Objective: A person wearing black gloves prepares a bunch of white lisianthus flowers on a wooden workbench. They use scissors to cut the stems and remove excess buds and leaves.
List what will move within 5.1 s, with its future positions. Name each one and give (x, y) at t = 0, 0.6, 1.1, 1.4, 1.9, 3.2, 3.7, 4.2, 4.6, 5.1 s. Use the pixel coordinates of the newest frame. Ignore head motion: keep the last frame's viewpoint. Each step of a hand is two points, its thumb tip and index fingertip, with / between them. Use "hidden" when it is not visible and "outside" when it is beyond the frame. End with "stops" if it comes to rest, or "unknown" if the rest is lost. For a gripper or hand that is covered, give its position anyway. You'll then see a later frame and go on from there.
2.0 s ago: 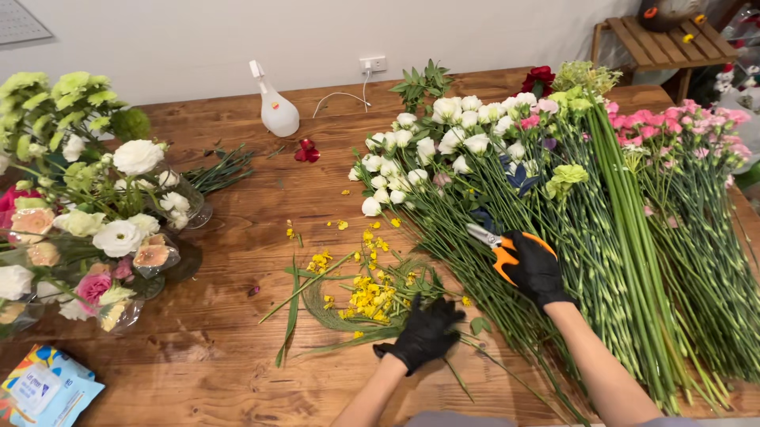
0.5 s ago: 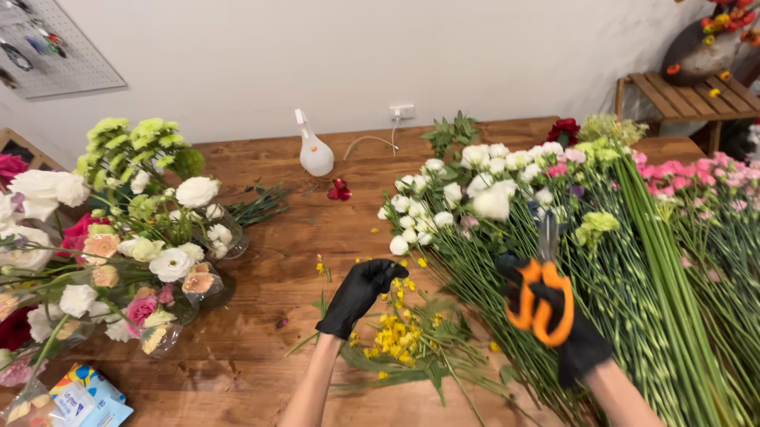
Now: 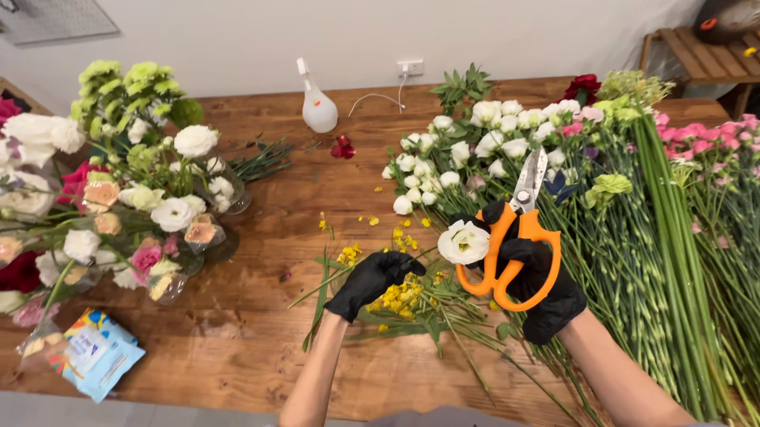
orange-handled scissors: (517, 235) (517, 225) (470, 354) (460, 340) (464, 332) (507, 307) (498, 272) (487, 269) (450, 301) (465, 340)
white lisianthus stem with one bloom: (433, 255) (425, 238) (295, 233) (318, 240) (312, 253) (267, 345) stops
white lisianthus stem with small bloom: hidden hidden hidden hidden hidden (458, 224) (371, 232) (350, 222) (358, 212) (354, 221)
cream lisianthus bud stem: hidden hidden hidden hidden hidden hidden hidden (364, 208) (380, 186) (364, 202)
left hand: (413, 266)/(413, 285) (397, 259)/(407, 258) (309, 214)/(326, 209) (327, 237)/(339, 230) (328, 268)/(338, 260) (490, 269)/(469, 244) (387, 232)/(394, 225) (368, 252)/(386, 244) (385, 232)/(392, 228) (387, 221)/(384, 219)
right hand: (508, 263)/(481, 253) (484, 264)/(455, 264) (463, 342)/(443, 360) (451, 340)/(438, 362) (440, 334)/(448, 340) (513, 318)/(511, 285) (494, 255)/(495, 239) (471, 271)/(465, 259) (444, 291)/(436, 290) (439, 356)/(444, 318)

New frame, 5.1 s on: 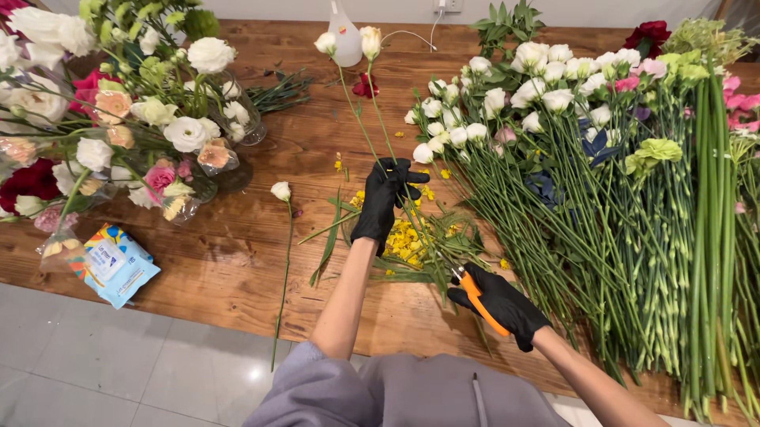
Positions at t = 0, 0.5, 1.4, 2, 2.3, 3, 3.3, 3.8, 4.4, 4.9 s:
orange-handled scissors: (474, 294) (472, 299) (479, 311) (500, 303) (503, 281) (507, 241) (512, 234) (517, 269) (492, 262) (493, 282)
white lisianthus stem with small bloom: (378, 160) (381, 175) (364, 174) (360, 186) (344, 191) (286, 251) (289, 264) stops
cream lisianthus bud stem: (388, 142) (387, 160) (373, 165) (399, 189) stops
white lisianthus stem with cupped bloom: hidden hidden hidden hidden hidden hidden hidden (464, 213) (420, 183) (394, 169)
short white lisianthus sprig: hidden hidden hidden hidden hidden hidden hidden hidden (395, 138) (366, 124)
left hand: (410, 167)/(406, 164) (413, 176)/(412, 174) (391, 174)/(390, 173) (388, 199)/(395, 195) (372, 206)/(385, 206) (294, 236)/(283, 227) (401, 221)/(403, 218) (490, 226)/(504, 229) (439, 192)/(443, 161) (419, 178)/(414, 144)
right hand: (446, 306)/(455, 271) (454, 305)/(456, 293) (470, 305)/(472, 324) (483, 286)/(476, 309) (493, 270)/(475, 265) (502, 250)/(505, 226) (508, 249)/(507, 223) (523, 272)/(518, 249) (478, 267)/(480, 244) (476, 279)/(472, 275)

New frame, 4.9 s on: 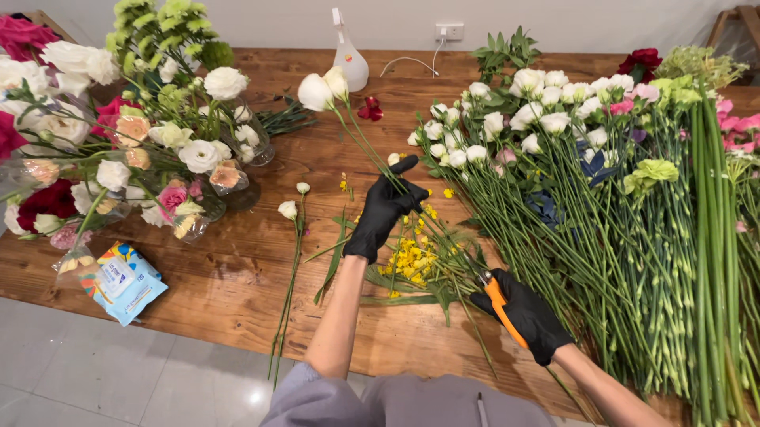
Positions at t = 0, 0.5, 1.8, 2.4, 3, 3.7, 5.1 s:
orange-handled scissors: (496, 299) (506, 309) (513, 317) (491, 320) (488, 336) (502, 334) (555, 243)
white lisianthus stem with cupped bloom: (398, 187) (393, 186) (387, 230) (348, 175) (326, 213) (285, 268) (296, 276)
short white lisianthus sprig: (370, 145) (357, 145) hidden hidden (388, 230) stops
left hand: (422, 196)/(417, 163) (406, 192)/(405, 169) (395, 223)/(402, 225) (337, 173)/(341, 165) (341, 210)/(340, 201) (302, 273)/(288, 265) (449, 269)/(458, 261)
right hand: (479, 296)/(476, 292) (490, 319)/(493, 290) (498, 313)/(504, 322) (502, 331)/(505, 347) (469, 315)/(471, 340) (489, 315)/(485, 334) (545, 245)/(554, 224)

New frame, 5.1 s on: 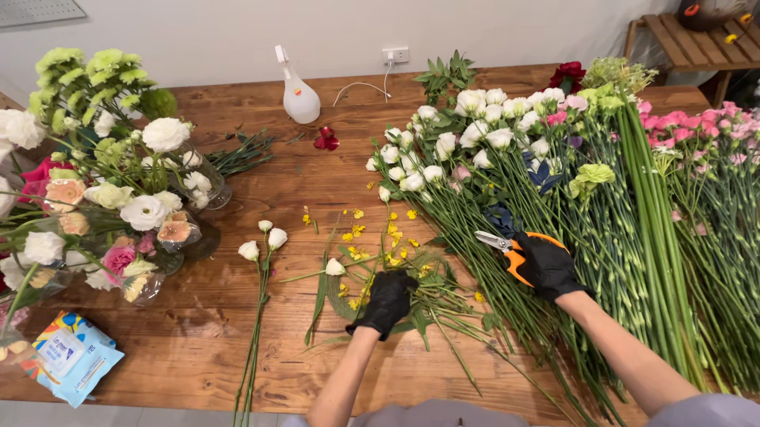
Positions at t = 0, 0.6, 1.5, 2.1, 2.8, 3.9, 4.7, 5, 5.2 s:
orange-handled scissors: (514, 254) (512, 273) (562, 285) (595, 294) (493, 355) (467, 298) (495, 283) (516, 265) (524, 239)
leafy white lisianthus stem with bud: hidden hidden hidden (421, 243) (325, 246) (238, 341) (224, 342) stops
tall multi-bloom white lisianthus stem: hidden hidden hidden hidden hidden hidden (450, 233) (445, 211) (409, 184)
left hand: (419, 292)/(427, 283) (505, 248)/(505, 252) (461, 264)/(460, 250) (428, 245)/(437, 252) (332, 224)/(342, 215) (256, 314)/(258, 317) (475, 224)/(474, 241) (468, 195)/(464, 205) (429, 155)/(437, 171)
right hand: (506, 257)/(510, 235) (516, 281)/(517, 254) (533, 302)/(542, 270) (581, 293)/(581, 271) (491, 334)/(467, 350) (461, 308)/(469, 282) (473, 291)/(472, 271) (489, 254)/(490, 269) (492, 246)/(497, 233)

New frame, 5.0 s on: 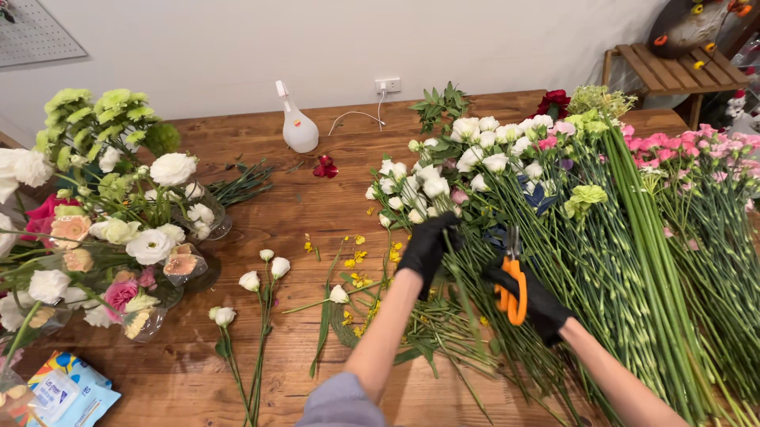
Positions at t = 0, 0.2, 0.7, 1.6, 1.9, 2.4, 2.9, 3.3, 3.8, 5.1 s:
orange-handled scissors: (512, 282) (518, 257) (493, 265) (481, 300) (486, 310) (454, 351) (442, 348) (441, 364) (469, 360) (473, 360)
white lisianthus stem with cupped bloom: (265, 349) (265, 349) (265, 349) (265, 349) (265, 349) (265, 349) (265, 349) (265, 349) (265, 349) (225, 348)
tall multi-bloom white lisianthus stem: (442, 231) (407, 207) (379, 174) (370, 199) (353, 194) (327, 173) (322, 201) (302, 244) (239, 334) (210, 332)
left hand: (463, 216)/(460, 225) (425, 179)/(433, 194) (402, 214)/(397, 218) (344, 259)/(339, 258) (338, 246)/(330, 252) (342, 172)/(345, 170) (351, 219)/(347, 222) (327, 253)/(330, 264) (239, 367)/(237, 377) (222, 299)/(224, 302)
right hand: (486, 272)/(488, 287) (488, 264)/(492, 252) (466, 259)/(470, 239) (462, 300)/(458, 284) (487, 296)/(463, 297) (475, 352)/(459, 361) (457, 343)/(446, 362) (426, 342)/(422, 369) (456, 336)/(446, 358) (460, 340)/(449, 347)

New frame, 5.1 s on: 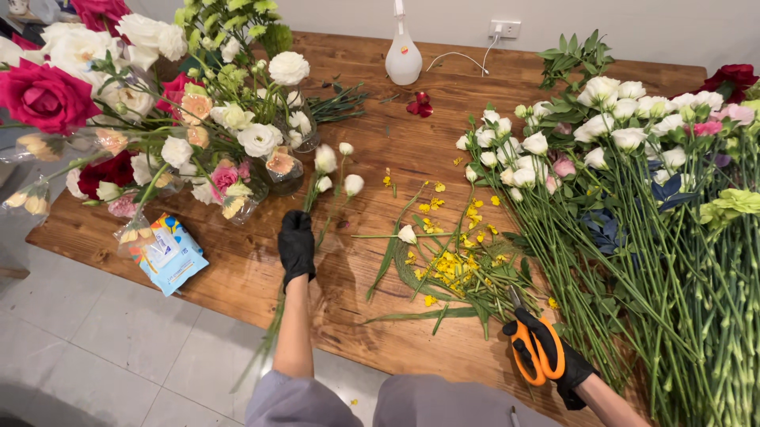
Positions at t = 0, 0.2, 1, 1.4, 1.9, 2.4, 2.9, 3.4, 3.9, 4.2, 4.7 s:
orange-handled scissors: (531, 340) (527, 337) (500, 314) (539, 287) (624, 285) (644, 287) (646, 314) (728, 324) (722, 333) (618, 318) (630, 310)
white lisianthus stem with cupped bloom: (315, 255) (313, 278) (313, 278) (313, 278) (313, 278) (324, 270) (360, 255) stops
leafy white lisianthus stem with bud: (329, 275) (329, 275) (329, 275) (329, 275) (329, 275) (318, 288) (323, 263) stops
tall multi-bloom white lisianthus stem: (297, 237) (295, 241) (292, 265) (292, 265) (292, 265) (324, 257) (347, 232) stops
branching white lisianthus spray: hidden hidden hidden hidden hidden hidden hidden (595, 236) (641, 220) (586, 228) (517, 208)
left hand: (307, 211)/(307, 215) (309, 216)/(314, 205) (443, 277)/(437, 274) (427, 234)/(411, 215) (330, 287)/(264, 270) (321, 287)/(317, 284) (353, 232)/(342, 214) (597, 270)/(609, 267) (659, 244)/(656, 245) (623, 252)/(627, 238) (546, 228)/(550, 225)
right hand: (523, 317)/(509, 320) (524, 323)/(507, 300) (485, 320)/(483, 295) (530, 293)/(543, 271) (613, 292)/(625, 268) (638, 283)/(644, 280) (639, 315)/(645, 306) (721, 333)/(750, 310) (721, 358)/(733, 325) (616, 342)/(630, 297) (614, 304)/(628, 287)

